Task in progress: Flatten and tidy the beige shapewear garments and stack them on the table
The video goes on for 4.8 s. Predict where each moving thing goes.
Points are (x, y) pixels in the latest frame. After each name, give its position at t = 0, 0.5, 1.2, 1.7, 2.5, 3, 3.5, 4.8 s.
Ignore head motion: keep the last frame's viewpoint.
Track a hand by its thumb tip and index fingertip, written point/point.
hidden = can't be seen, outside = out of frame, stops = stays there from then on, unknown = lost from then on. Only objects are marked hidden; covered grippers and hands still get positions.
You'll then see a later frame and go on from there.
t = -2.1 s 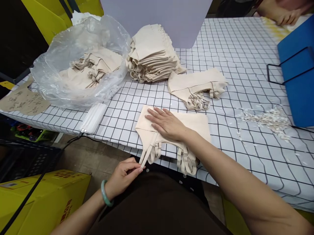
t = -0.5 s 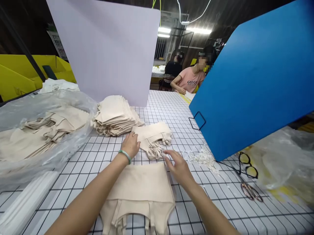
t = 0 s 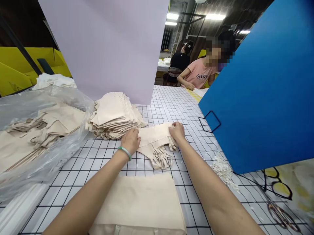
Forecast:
beige shapewear garment: (155, 136) (160, 135) (195, 195) (143, 211) (142, 205) (144, 206) (141, 214) (142, 207)
left hand: (139, 138)/(140, 136) (156, 129)/(156, 116) (86, 192)/(86, 179) (109, 208)/(105, 192) (114, 191)/(118, 178) outside outside (119, 233)/outside
right hand: (170, 127)/(170, 127) (163, 122)/(163, 119) outside (172, 199)/(174, 188) (165, 199)/(167, 176) (123, 218)/(116, 195) (113, 219)/(108, 196) (129, 223)/(123, 224)

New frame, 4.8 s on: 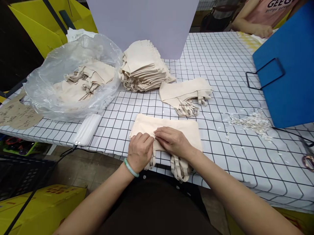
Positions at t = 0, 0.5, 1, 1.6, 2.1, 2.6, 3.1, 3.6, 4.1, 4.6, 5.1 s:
beige shapewear garment: (185, 91) (185, 91) (185, 91) (185, 91) (187, 87) (189, 81) (181, 94) (181, 94) (200, 62) (225, 124) (165, 142)
left hand: (151, 141)/(153, 144) (150, 129)/(152, 121) (147, 152)/(149, 143) (165, 94)/(165, 89) (181, 87)/(183, 82) (184, 73)/(189, 56) (162, 88)/(163, 87) (165, 89)/(168, 86) (171, 79)/(172, 76) (137, 101)/(131, 97) (140, 125)/(137, 123)
right hand: (158, 136)/(153, 137) (176, 131)/(174, 117) (179, 133)/(179, 118) (200, 88)/(198, 87) (201, 79)/(200, 79) (200, 61)/(196, 60) (195, 79)/(197, 79) (194, 84)/(195, 84) (247, 9)/outside outside (197, 136)/(201, 131)

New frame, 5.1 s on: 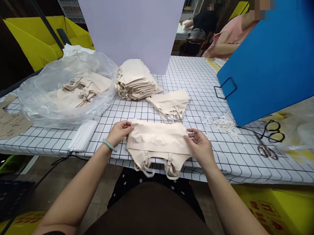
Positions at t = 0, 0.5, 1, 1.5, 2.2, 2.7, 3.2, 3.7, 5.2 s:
beige shapewear garment: (158, 141) (158, 136) (156, 135) (158, 135) (156, 134) (156, 134) (156, 138) stops
left hand: (137, 127)/(133, 126) (136, 120)/(134, 121) (147, 138)/(142, 135) (142, 142)/(147, 140) (143, 140)/(146, 141) (142, 141)/(145, 141) (148, 133)/(149, 123) (137, 171)/(137, 169) (148, 131)/(148, 121)
right hand: (184, 134)/(187, 130) (184, 130)/(184, 126) (170, 134)/(170, 123) (152, 141)/(150, 143) (143, 140)/(144, 148) (145, 140)/(147, 151) (166, 134)/(167, 123) (156, 137)/(151, 126) (167, 136)/(164, 126)

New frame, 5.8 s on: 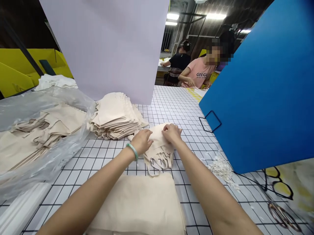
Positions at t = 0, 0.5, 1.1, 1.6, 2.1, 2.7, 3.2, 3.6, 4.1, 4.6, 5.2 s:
beige shapewear garment: (158, 140) (156, 143) (205, 198) (137, 221) (139, 217) (134, 217) (132, 222) (139, 213) (138, 211) (135, 211) (141, 207)
left hand: (153, 140)/(154, 132) (152, 132)/(155, 119) (93, 179)/(85, 169) (102, 198)/(104, 177) (92, 232)/(102, 223) (91, 211)/(90, 189) (98, 197)/(95, 179) (108, 191)/(106, 169) (104, 200)/(106, 166) (112, 207)/(117, 189) outside
right hand: (164, 131)/(164, 131) (158, 127)/(159, 126) unknown

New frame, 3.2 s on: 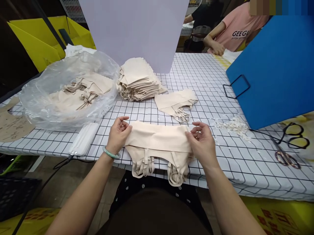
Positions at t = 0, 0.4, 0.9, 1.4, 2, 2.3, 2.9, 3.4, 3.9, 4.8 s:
left hand: (133, 127)/(129, 119) (138, 128)/(134, 117) (136, 133)/(134, 114) (142, 136)/(144, 127) (149, 149)/(148, 150) (147, 153)/(145, 153) (141, 179)/(141, 184) (135, 158)/(140, 156) (158, 139)/(159, 127) (182, 149)/(181, 133)
right hand: (185, 131)/(191, 124) (187, 132)/(193, 125) (188, 130)/(192, 123) (174, 137)/(175, 125) (154, 148)/(147, 142) (160, 144)/(153, 135) (144, 144)/(137, 134) (165, 123)/(160, 112) (173, 137)/(171, 127) (189, 192)/(188, 192)

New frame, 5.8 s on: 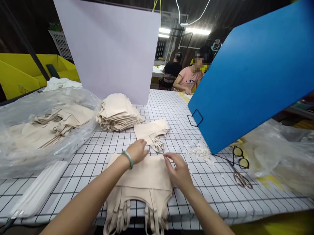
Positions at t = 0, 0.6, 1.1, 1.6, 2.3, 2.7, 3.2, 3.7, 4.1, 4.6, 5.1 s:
beige shapewear garment: (152, 131) (153, 130) (152, 122) (172, 145) (139, 183) (138, 178) (139, 178) (141, 178) stops
left hand: (149, 152)/(148, 146) (143, 132)/(143, 131) (148, 123)/(151, 118) (113, 140)/(110, 135) (116, 165)/(113, 165) (114, 160)/(117, 156) (129, 178)/(128, 165) outside outside (130, 178)/(133, 166) (139, 167)/(138, 153)
right hand: (166, 158)/(163, 156) (164, 123)/(163, 123) (158, 108)/(159, 108) (220, 128)/(227, 121) (164, 169)/(167, 170) (164, 168)/(168, 161) (151, 169)/(153, 155) (119, 181)/(113, 170) (119, 180)/(112, 169) (148, 164)/(145, 152) (149, 172)/(147, 159)

